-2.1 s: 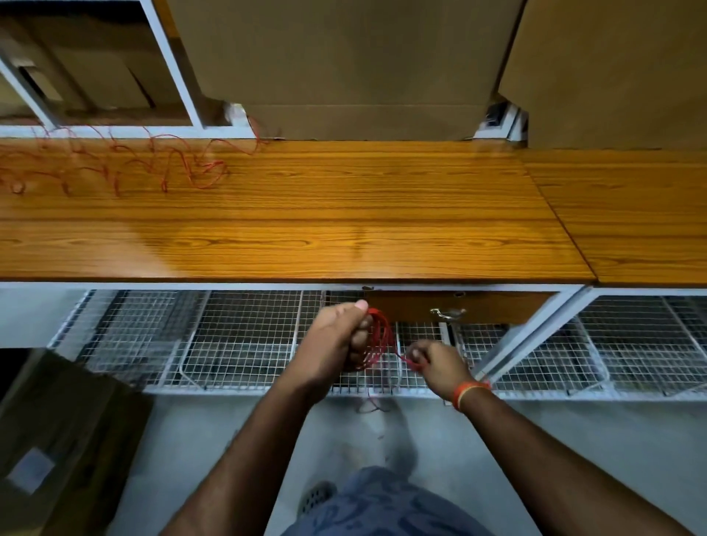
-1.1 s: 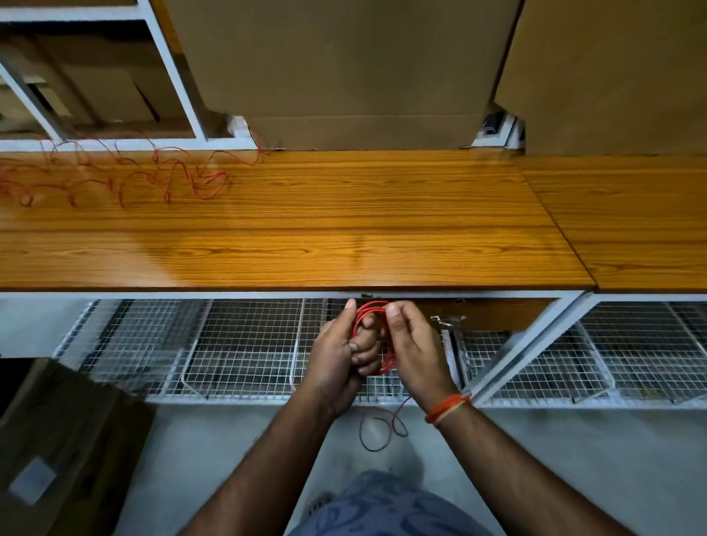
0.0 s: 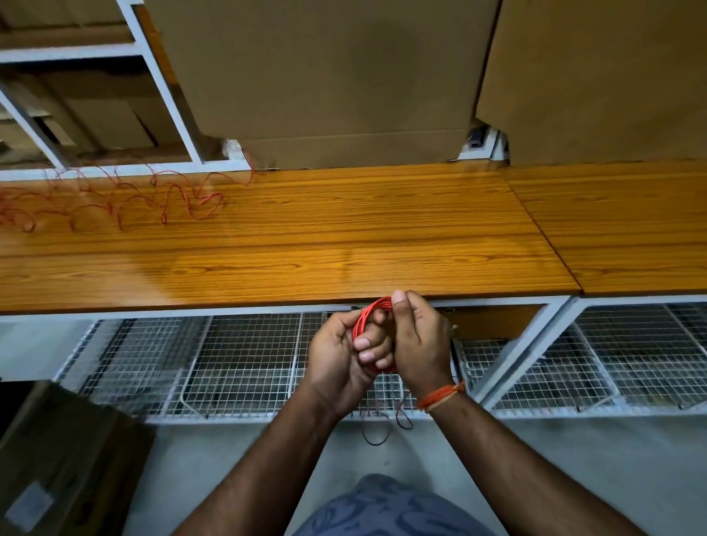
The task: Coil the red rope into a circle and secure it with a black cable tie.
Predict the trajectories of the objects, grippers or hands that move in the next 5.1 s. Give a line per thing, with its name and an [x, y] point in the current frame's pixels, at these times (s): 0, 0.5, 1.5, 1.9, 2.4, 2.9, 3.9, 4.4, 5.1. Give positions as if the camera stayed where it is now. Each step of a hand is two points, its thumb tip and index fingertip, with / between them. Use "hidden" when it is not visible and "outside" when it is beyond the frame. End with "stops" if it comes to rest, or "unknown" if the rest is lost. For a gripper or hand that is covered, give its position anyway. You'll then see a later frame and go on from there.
red rope coil: [376, 330] [413, 338] [460, 366] [484, 380] [481, 369] [477, 369] [463, 349] [424, 331] [480, 364]
left hand: [365, 312]/[380, 320] [386, 303]/[397, 321] [444, 340]/[449, 366] [462, 349]/[470, 368] [459, 336]/[480, 355] [458, 331]/[483, 354] [432, 317]/[451, 335] [389, 307]/[410, 319] [465, 332]/[467, 362]
right hand: [401, 292]/[394, 323] [438, 306]/[427, 334] [481, 360]/[484, 348] [499, 338]/[497, 335] [492, 343]/[486, 334] [495, 335]/[476, 328] [496, 351]/[484, 354] [499, 375]/[480, 371] [497, 328]/[492, 317]

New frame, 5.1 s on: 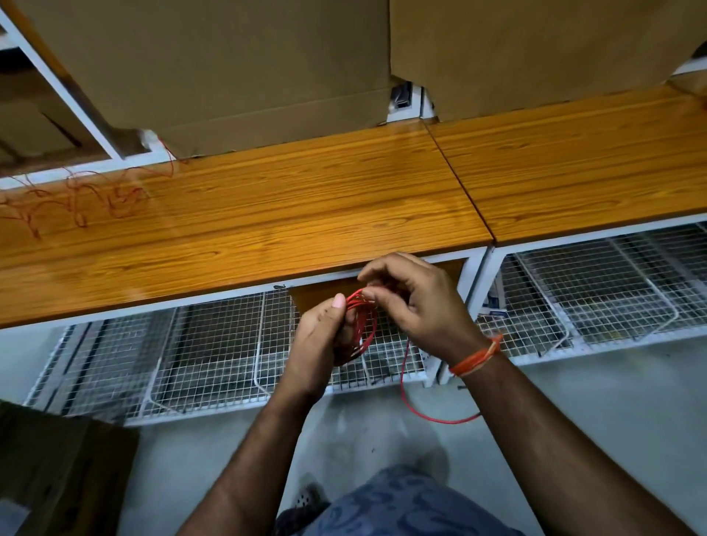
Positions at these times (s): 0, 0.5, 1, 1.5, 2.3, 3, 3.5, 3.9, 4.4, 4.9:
red rope coil: [357, 325] [370, 325] [362, 320] [292, 308] [293, 295] [623, 293] outside outside outside outside
left hand: [341, 296]/[347, 325] [356, 290]/[369, 321] [344, 280]/[369, 319] [277, 275]/[274, 291] [276, 268]/[282, 281] [616, 255]/[606, 293] outside outside outside outside
right hand: [370, 288]/[363, 277] [382, 279]/[375, 312] [389, 272]/[377, 306] [306, 281]/[310, 309] [343, 358]/[347, 360] [644, 272]/[641, 267] outside outside outside outside

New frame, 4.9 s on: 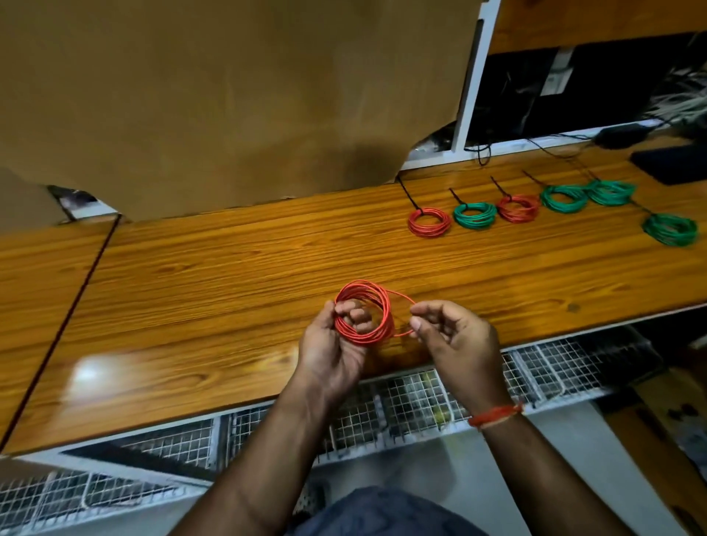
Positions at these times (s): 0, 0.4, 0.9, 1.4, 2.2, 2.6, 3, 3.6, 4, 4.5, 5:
red rope coil: [363, 313] [346, 304] [325, 299] [321, 305] [369, 334] [407, 338] [392, 332] [441, 264] [474, 245] [562, 254] [701, 252]
left hand: [335, 297]/[348, 304] [318, 291]/[323, 301] [293, 283]/[307, 293] [287, 295]/[303, 302] [332, 322]/[352, 332] [369, 320]/[397, 323] [358, 318]/[378, 327] [420, 247]/[430, 266] [448, 238]/[465, 250] [546, 226]/[549, 241] [694, 224]/[695, 238]
right hand: [415, 322]/[412, 311] [400, 301]/[399, 290] [360, 307]/[356, 308] [357, 318]/[354, 313] [424, 325]/[427, 315] [444, 328]/[446, 363] [419, 331]/[426, 357] [462, 243]/[442, 267] [503, 227]/[485, 247] [579, 231]/[566, 252] outside

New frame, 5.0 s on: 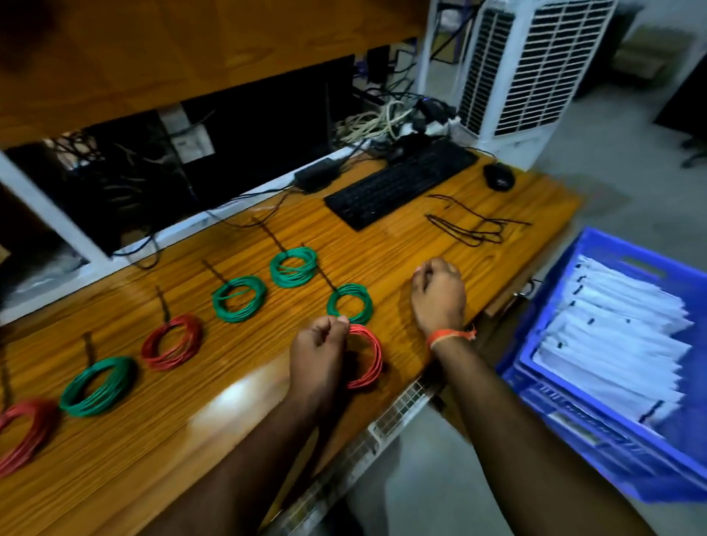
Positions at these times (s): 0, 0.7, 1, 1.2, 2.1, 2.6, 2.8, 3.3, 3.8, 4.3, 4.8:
red rope coil: [356, 356] [376, 326] [357, 329] [339, 335] [272, 375] [264, 388] [270, 385] [278, 385] [274, 395] stops
black cable tie: hidden [420, 239] [396, 302] [393, 304] [287, 371] [239, 360] [267, 361] [268, 346] [264, 354] stops
left hand: [343, 319]/[345, 340] [363, 288]/[371, 303] [342, 294]/[353, 307] [323, 301]/[331, 316] [242, 346]/[255, 363] [247, 369]/[251, 378] [252, 361]/[264, 362] [261, 352]/[273, 358] [260, 352]/[272, 369] stops
right hand: [421, 271]/[422, 275] [441, 257]/[444, 248] [427, 273]/[426, 266] [419, 283]/[408, 274] [293, 373]/[284, 371] [273, 381]/[264, 376] [260, 372]/[268, 346] [273, 358]/[269, 354] [275, 360]/[270, 353] stops

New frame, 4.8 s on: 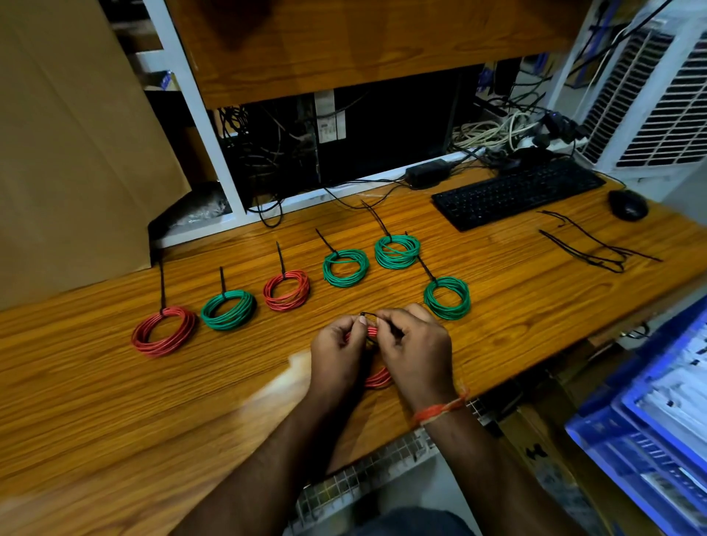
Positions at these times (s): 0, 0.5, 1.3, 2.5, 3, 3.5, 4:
black cable tie: [371, 315] [370, 315] [375, 320] [379, 327] [378, 308] [371, 310] [384, 300]
left hand: [366, 317]/[373, 331] [367, 319]/[373, 337] [370, 327]/[379, 342] [374, 328]/[384, 340] [371, 327]/[384, 335] [374, 326]/[383, 334] [379, 329]/[385, 345]
right hand: [382, 321]/[381, 313] [378, 316]/[377, 316] [385, 316]/[384, 313] [371, 301]/[380, 317] [382, 278]/[380, 284] [376, 278]/[371, 282] [401, 251]/[397, 253]

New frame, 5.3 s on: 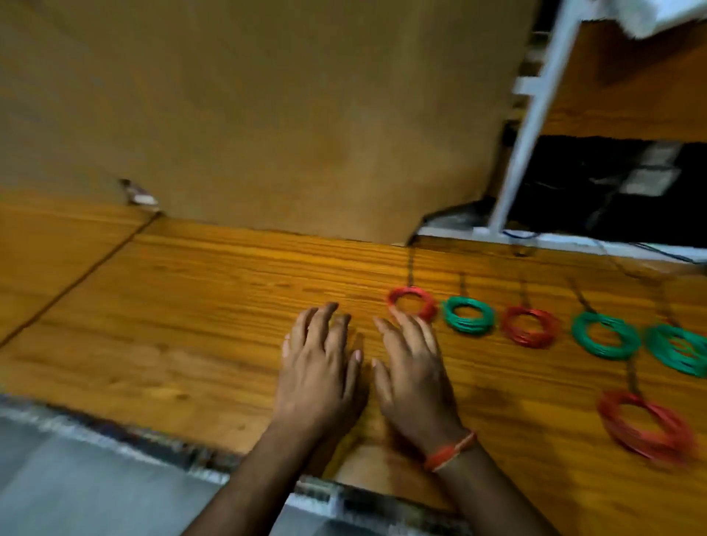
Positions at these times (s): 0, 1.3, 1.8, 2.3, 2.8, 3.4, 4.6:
left hand: [359, 350]/[347, 320] outside outside outside outside outside outside
right hand: [382, 360]/[382, 323] outside outside outside outside outside outside

